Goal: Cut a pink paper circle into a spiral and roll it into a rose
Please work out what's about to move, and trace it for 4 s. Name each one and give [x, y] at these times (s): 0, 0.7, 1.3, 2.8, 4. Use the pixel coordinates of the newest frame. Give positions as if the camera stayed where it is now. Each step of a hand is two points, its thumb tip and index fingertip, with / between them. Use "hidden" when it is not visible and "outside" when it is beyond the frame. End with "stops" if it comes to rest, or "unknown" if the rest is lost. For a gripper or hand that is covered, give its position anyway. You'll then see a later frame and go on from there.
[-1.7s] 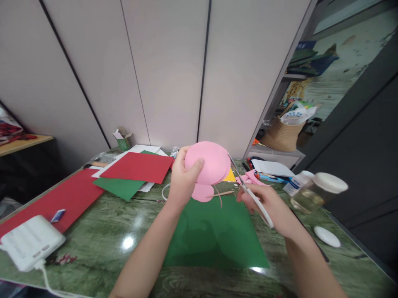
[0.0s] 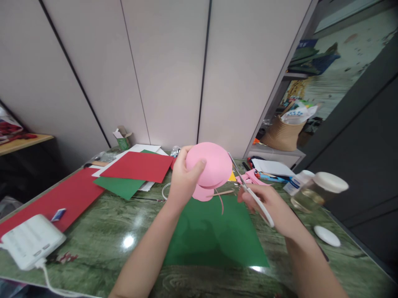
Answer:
pink paper circle: [209, 165] [208, 164] [209, 165] [206, 161] [206, 153]
left hand: [205, 159]/[200, 151] [204, 159]/[199, 151] [204, 160]/[200, 151] [203, 157]/[194, 143] [208, 160]/[202, 143]

